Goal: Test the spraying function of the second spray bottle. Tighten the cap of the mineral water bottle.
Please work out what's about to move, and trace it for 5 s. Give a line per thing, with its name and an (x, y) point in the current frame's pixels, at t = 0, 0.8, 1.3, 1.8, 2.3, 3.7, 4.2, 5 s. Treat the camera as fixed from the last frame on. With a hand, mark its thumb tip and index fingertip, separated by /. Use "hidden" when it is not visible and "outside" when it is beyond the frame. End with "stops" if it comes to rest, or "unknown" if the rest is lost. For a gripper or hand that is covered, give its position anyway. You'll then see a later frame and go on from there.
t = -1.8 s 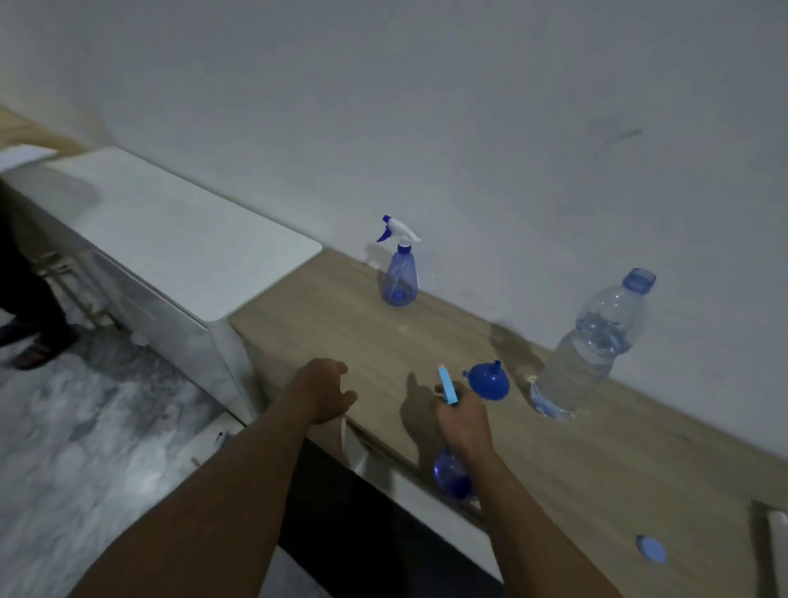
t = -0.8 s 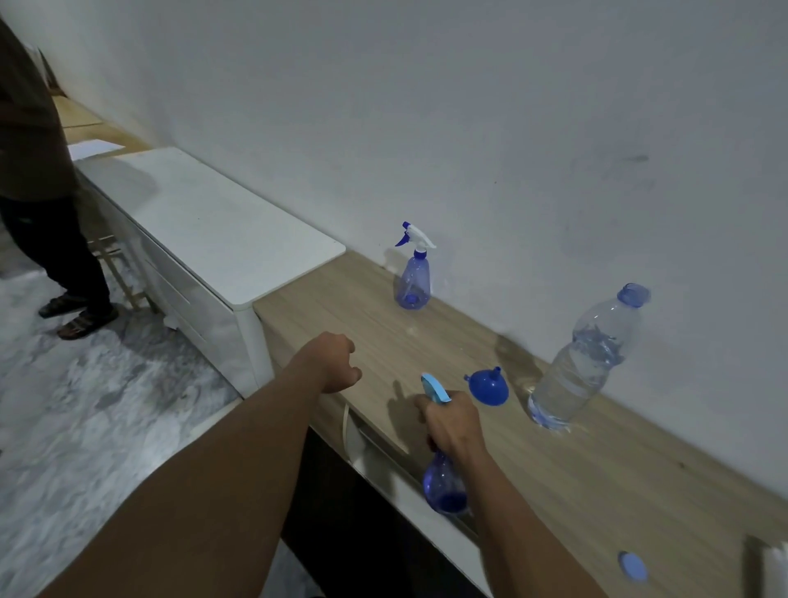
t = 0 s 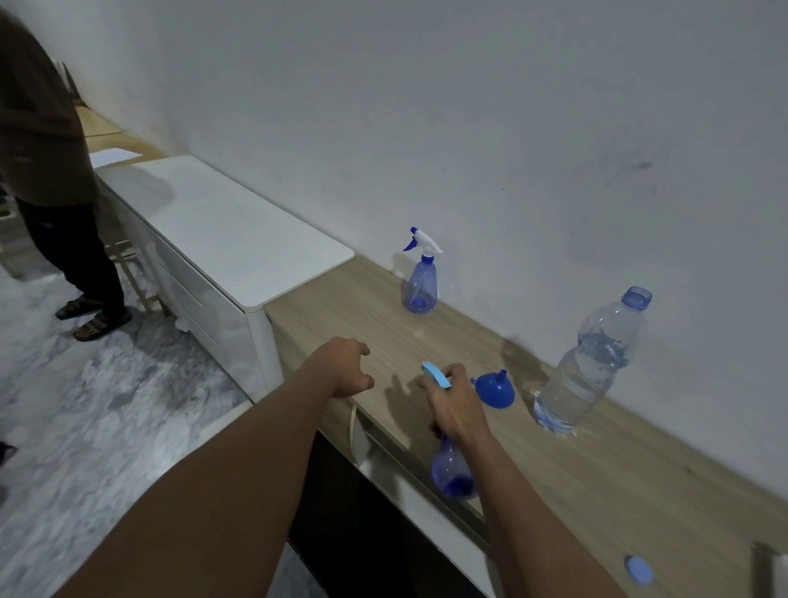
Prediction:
small purple spray bottle with light blue and pink trigger: (451, 454) (438, 342) (447, 308) (459, 304) (463, 305) stops
light blue bottle cap: (638, 568) (638, 568) (638, 568) (638, 568) (638, 568) (630, 558) (670, 493) (643, 295)
left hand: (374, 381)/(365, 347) (431, 379)/(428, 347) (443, 307)/(445, 317) (452, 300)/(453, 302) (453, 305)/(455, 305) (601, 386)/(582, 341) (605, 386)/(583, 342) (611, 385)/(595, 346)
right hand: (421, 374)/(435, 379) (441, 302)/(439, 288) (461, 286)/(460, 272) (471, 283)/(470, 275) (474, 286)/(474, 274) (635, 571)/(636, 549) (667, 496)/(671, 482) (651, 294)/(641, 281)

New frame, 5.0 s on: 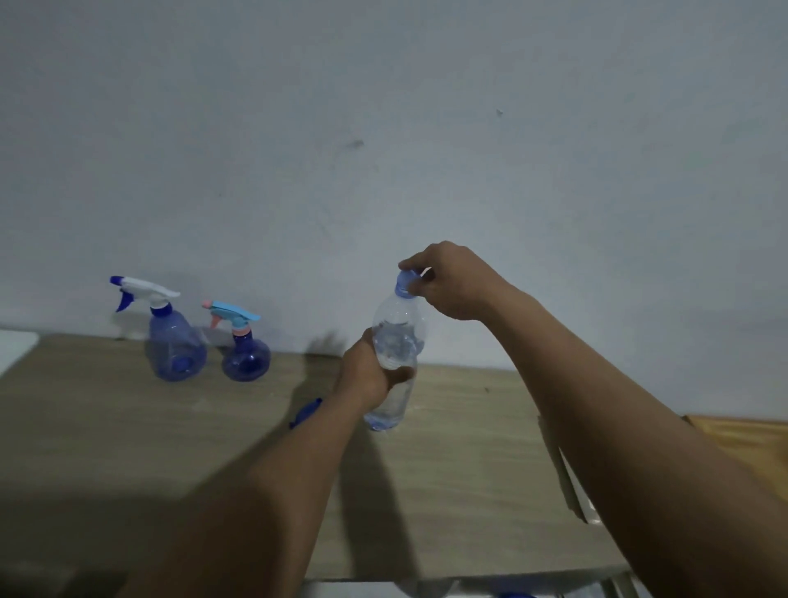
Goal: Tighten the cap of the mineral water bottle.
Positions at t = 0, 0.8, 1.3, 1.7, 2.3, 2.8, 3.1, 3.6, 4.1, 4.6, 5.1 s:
clear plastic mineral water bottle: (396, 351) (396, 349) (399, 350) (399, 348) (397, 349) (397, 349) (397, 348) (400, 348) (400, 342) (378, 319) (371, 313)
light blue bottle cap: (409, 277) (409, 277) (410, 283) (410, 281) (411, 281) (410, 282) (411, 280) (411, 283) (411, 278) (381, 248) (376, 247)
blue plastic funnel: (305, 413) (305, 413) (305, 413) (305, 413) (305, 413) (305, 413) (305, 413) (305, 413) (329, 415) (312, 374) (311, 367)
left hand: (417, 369)/(389, 335) (419, 362)/(391, 338) (416, 362)/(389, 337) (421, 367)/(392, 335) (419, 366)/(390, 333) (419, 366)/(389, 334) (420, 365)/(390, 334) (357, 402)/(353, 364) (334, 424)/(319, 396) (315, 379)/(304, 361) (313, 375)/(297, 350)
right hand: (416, 278)/(402, 265) (398, 280)/(412, 283) (425, 284)/(399, 279) (406, 275)/(422, 278) (399, 284)/(405, 277) (404, 284)/(405, 280) (404, 283)/(405, 279) (377, 366)/(429, 311) (370, 368)/(420, 326) (348, 335)/(403, 288) (335, 328)/(393, 286)

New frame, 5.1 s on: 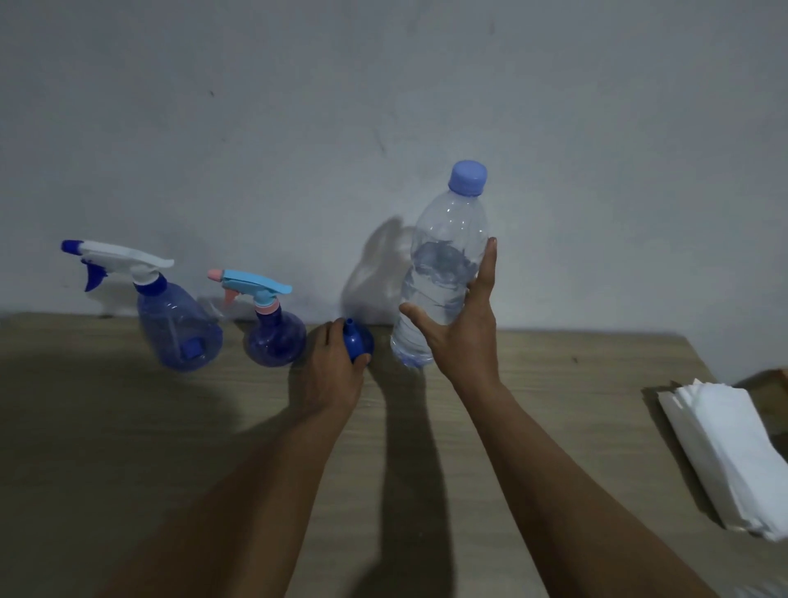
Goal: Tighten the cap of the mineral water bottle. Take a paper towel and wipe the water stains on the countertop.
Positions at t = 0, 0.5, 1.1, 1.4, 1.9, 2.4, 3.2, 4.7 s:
white paper towel sheet: hidden hidden (753, 439) (753, 439) (762, 448) outside outside (71, 457)
left hand: (366, 356)/(341, 324) (379, 382)/(368, 364) (700, 423)/(705, 404) (719, 443)/(743, 434) (737, 426)/(736, 428) outside outside outside/(3, 446)
right hand: (404, 302)/(492, 238) (489, 346)/(530, 291) outside/(785, 464) (762, 484)/(764, 476) (781, 464)/(774, 482) outside outside (137, 437)/(129, 442)

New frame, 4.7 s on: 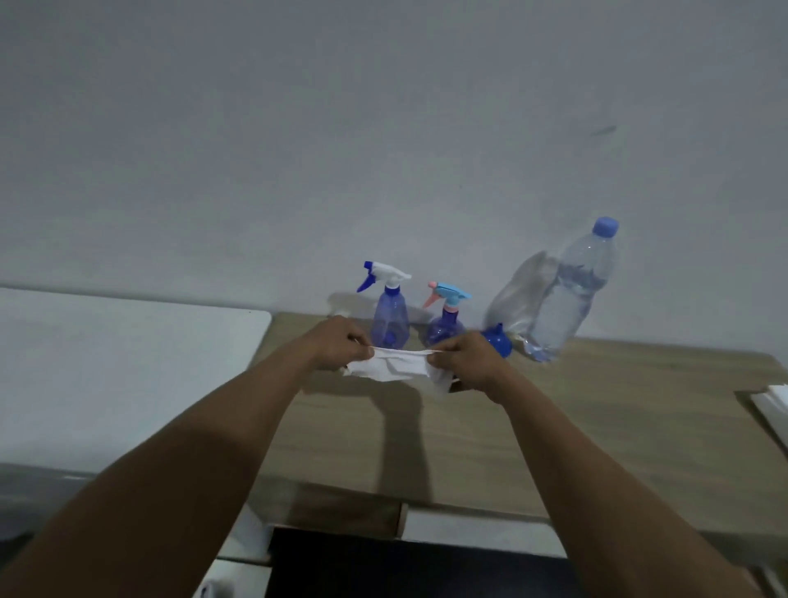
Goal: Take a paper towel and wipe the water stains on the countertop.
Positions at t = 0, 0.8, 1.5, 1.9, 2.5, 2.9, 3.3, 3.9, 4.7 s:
white paper towel sheet: (398, 366) (351, 400) (397, 397) (469, 395) (549, 404) (564, 420) (507, 422) (362, 397) (462, 452)
left hand: (370, 351)/(369, 357) (342, 375)/(341, 353) (392, 386)/(388, 359) (465, 385)/(456, 359) (545, 398)/(531, 373) (561, 422)/(548, 392) (502, 424)/(496, 392) (351, 401)/(348, 373) (450, 461)/(446, 424)
right hand: (431, 358)/(426, 360) (361, 380)/(366, 360) (402, 389)/(413, 364) (475, 386)/(481, 363) (560, 396)/(561, 379) (579, 417)/(577, 397) (514, 428)/(527, 404) (364, 403)/(379, 378) (470, 464)/(478, 437)

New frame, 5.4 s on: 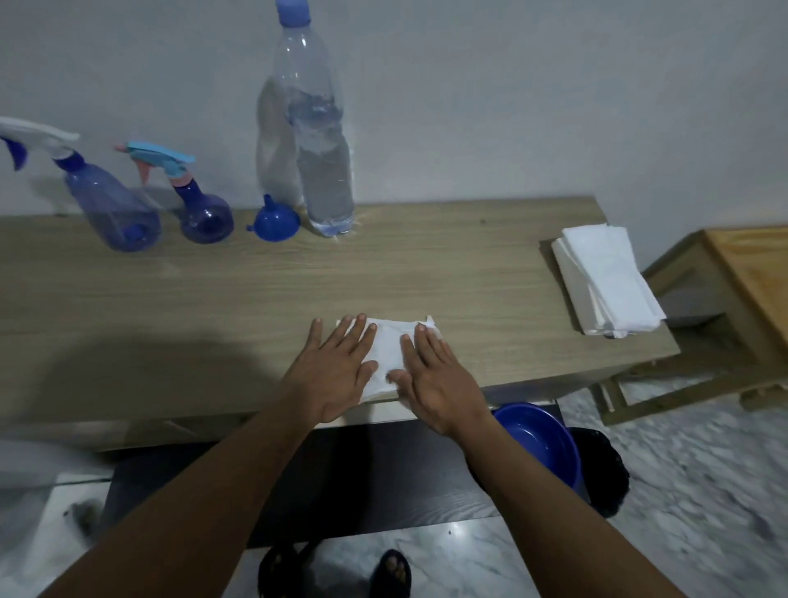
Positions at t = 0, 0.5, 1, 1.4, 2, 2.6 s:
white paper towel sheet: (385, 354) (383, 395) (504, 395) (709, 494) outside (655, 470)
left hand: (373, 362)/(371, 324) (359, 390)/(366, 388) (508, 383)/(540, 377) (744, 470)/(758, 465) (784, 503)/(785, 497) (642, 468)/(646, 466)
right hand: (395, 369)/(409, 334) (420, 388)/(412, 383) (575, 403)/(580, 402) outside outside (667, 484)/(658, 483)

